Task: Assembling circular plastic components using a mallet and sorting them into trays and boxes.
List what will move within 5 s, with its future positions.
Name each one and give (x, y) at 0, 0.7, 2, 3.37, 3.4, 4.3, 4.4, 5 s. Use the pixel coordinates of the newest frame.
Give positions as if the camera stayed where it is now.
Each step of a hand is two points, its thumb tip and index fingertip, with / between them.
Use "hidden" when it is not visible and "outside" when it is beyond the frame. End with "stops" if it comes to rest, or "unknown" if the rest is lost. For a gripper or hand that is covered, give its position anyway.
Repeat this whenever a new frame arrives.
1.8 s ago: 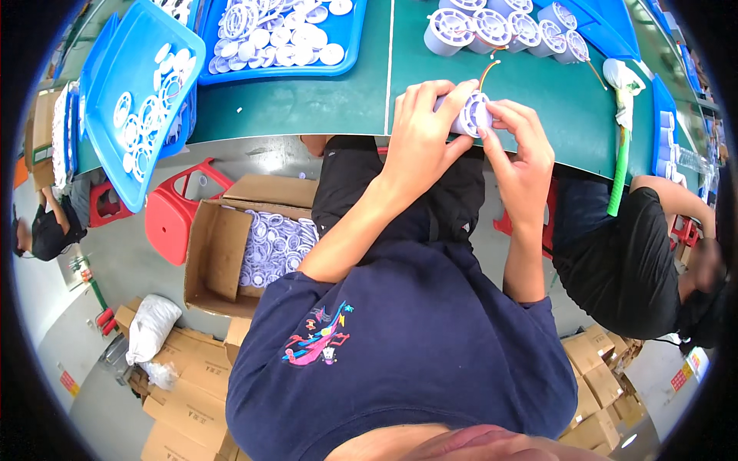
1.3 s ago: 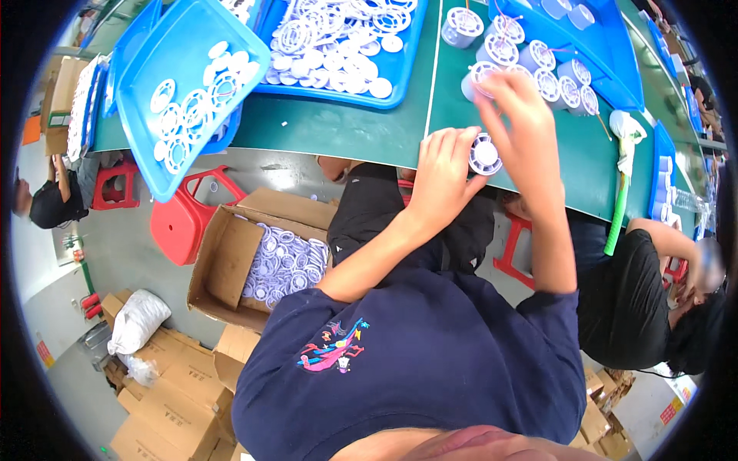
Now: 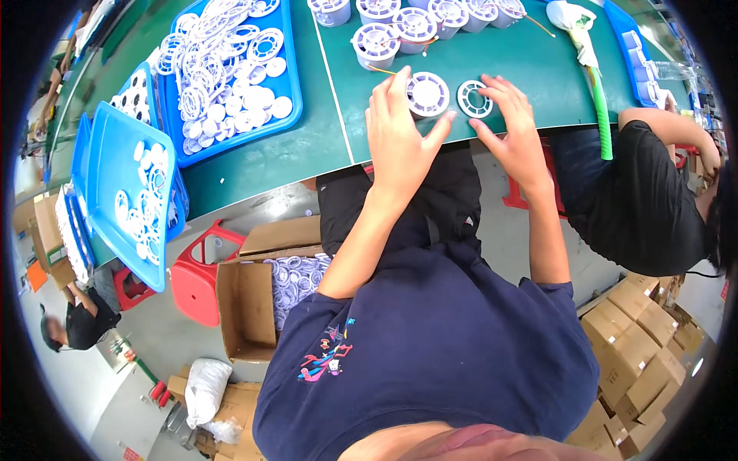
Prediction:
white cylindrical housing with wire: (424, 96) (428, 101) (425, 100) (438, 95) (436, 93) (469, 93) (505, 82) (546, 66)
white-wrapped mallet with green handle: (582, 44) (582, 44) (606, 95) (554, 108) (552, 109) (555, 83) (590, 102) (475, 75)
small white disc cap: (427, 93) (429, 98) (428, 98) (441, 93) (439, 91) (472, 92) (508, 81) (555, 64)
white slotted ring: (474, 99) (429, 98) (428, 98) (441, 93) (439, 91) (472, 92) (508, 81) (555, 64)
left hand: (444, 112)/(408, 72) (445, 116)/(407, 77) (443, 124)/(421, 74) (460, 117)/(410, 60) (459, 116)/(407, 59) (473, 113)/(460, 68) (508, 102)/(495, 61) (404, 64)/(355, 22)
right hand: (476, 121)/(484, 90) (425, 116)/(442, 77) (588, 84)/(590, 79) (523, 117)/(518, 108) (511, 121)/(508, 115) (536, 87)/(534, 102) (562, 103)/(557, 108) (495, 89)/(495, 76)

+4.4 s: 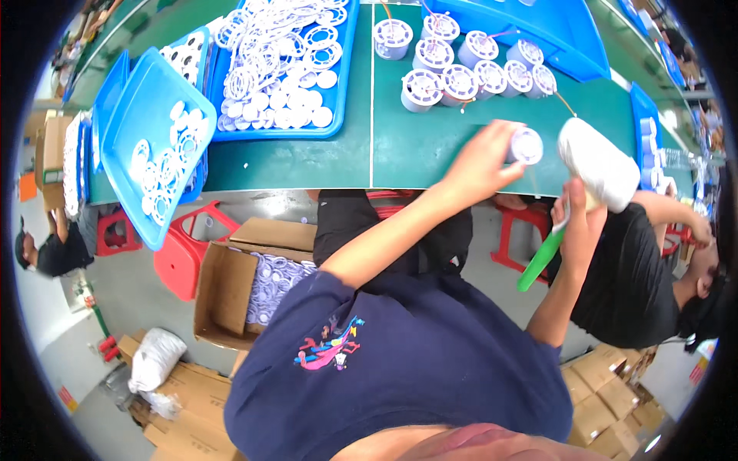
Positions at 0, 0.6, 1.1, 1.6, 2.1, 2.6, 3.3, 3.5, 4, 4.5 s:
white cylindrical housing with wire: (524, 146) (562, 141) stops
white cylindrical housing with wire: (421, 90) (421, 90) (421, 110) (413, 126) (423, 133) (419, 134) (418, 150) (407, 142) (416, 148) (421, 155)
white-wrapped mallet with green handle: (592, 180) (501, 135) (465, 127) stops
small white disc cap: (527, 146) (572, 140) stops
white slotted ring: (527, 146) (572, 140) stops
small white disc cap: hidden hidden hidden (427, 78) (442, 135) (439, 132) (431, 146) (418, 141) (417, 149) (426, 151)
white slotted ring: hidden hidden hidden hidden hidden hidden (338, 38) (450, 106) (460, 152) (427, 151)
left hand: (521, 165)/(520, 126) (442, 109)/(412, 58) (437, 143)/(422, 97) (435, 146)/(414, 102) (440, 152)/(429, 108) (440, 152)/(429, 109) (444, 166)/(417, 115) (439, 156)/(402, 110) (434, 170)/(415, 117) (434, 169)/(405, 133)
right hand: (568, 176)/(563, 180) (514, 150)/(516, 139) (350, 82)/(337, 69) (419, 82)/(413, 71) (444, 148)/(444, 128) (442, 146)/(445, 126) (353, 45)/(356, 36) (461, 108)/(464, 94) (449, 165)/(477, 141) (409, 165)/(443, 137)

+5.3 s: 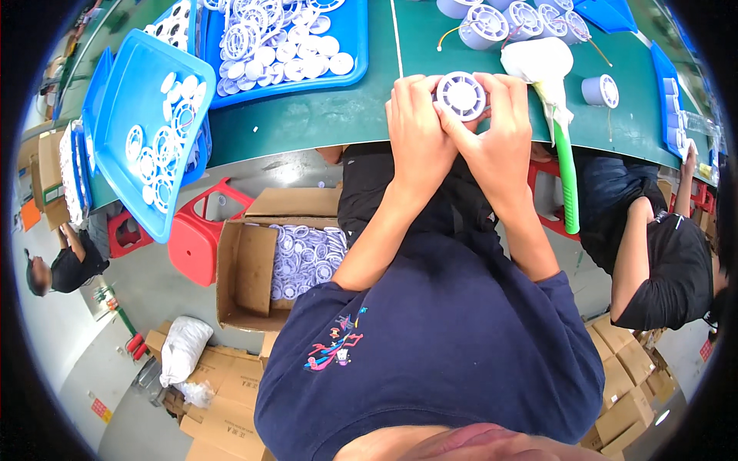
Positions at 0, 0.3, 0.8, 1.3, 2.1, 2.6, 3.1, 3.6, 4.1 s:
white cylindrical housing with wire: (460, 99) (459, 98) (461, 98) (459, 100) (460, 101) (465, 94) (469, 94) (477, 96) (592, 87)
white-wrapped mallet with green handle: (548, 88) (548, 88) (546, 79) (532, 126) (558, 114) (579, 120) (568, 67) (549, 64) (560, 161)
small white disc cap: (461, 96) (460, 95) (463, 96) (462, 99) (463, 99) (468, 91) (472, 91) (478, 95) (600, 87)
white slotted ring: (461, 96) (460, 95) (463, 96) (462, 99) (463, 99) (468, 91) (472, 91) (478, 95) (600, 87)
left hand: (476, 115)/(439, 78) (476, 116)/(437, 76) (482, 126)/(444, 72) (472, 122)/(449, 75) (467, 124)/(442, 72) (482, 119)/(446, 62) (468, 113)/(439, 52) (474, 115)/(463, 68) (516, 95)/(504, 62)
right hand: (448, 108)/(476, 77) (442, 110)/(476, 78) (530, 101)/(570, 78) (521, 147)/(531, 132) (532, 125)/(525, 130) (549, 118)/(536, 143) (547, 73)/(535, 75) (545, 77)/(540, 90) (549, 179)/(565, 161)

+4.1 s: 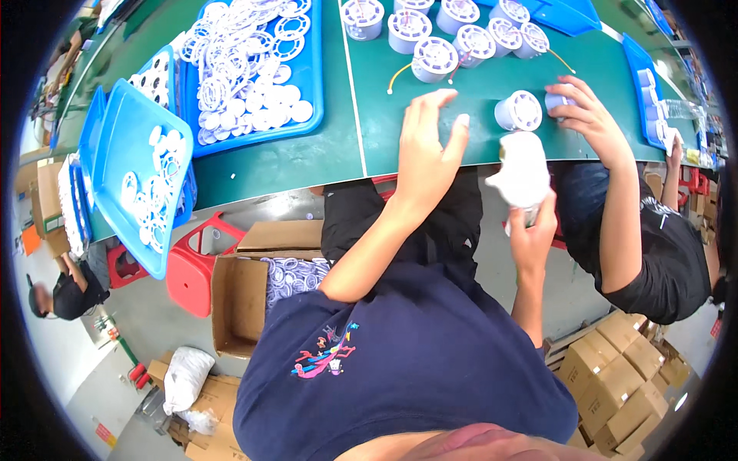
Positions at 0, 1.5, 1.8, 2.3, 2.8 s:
white cylindrical housing with wire: (434, 60) (388, 101) (392, 95) (392, 113) (395, 117)
white-wrapped mallet with green handle: (522, 179) (514, 105) stops
small white disc cap: hidden hidden (298, 128) (404, 114) (405, 114)
left hand: (469, 120)/(454, 89) (414, 123)/(371, 87) (400, 120)/(369, 84) (408, 131)/(375, 93) (409, 136)/(381, 95)
right hand: (515, 197)/(531, 176) (303, 135)/(306, 107) (312, 127)/(302, 111) (403, 122)/(402, 103) (410, 126)/(410, 107)

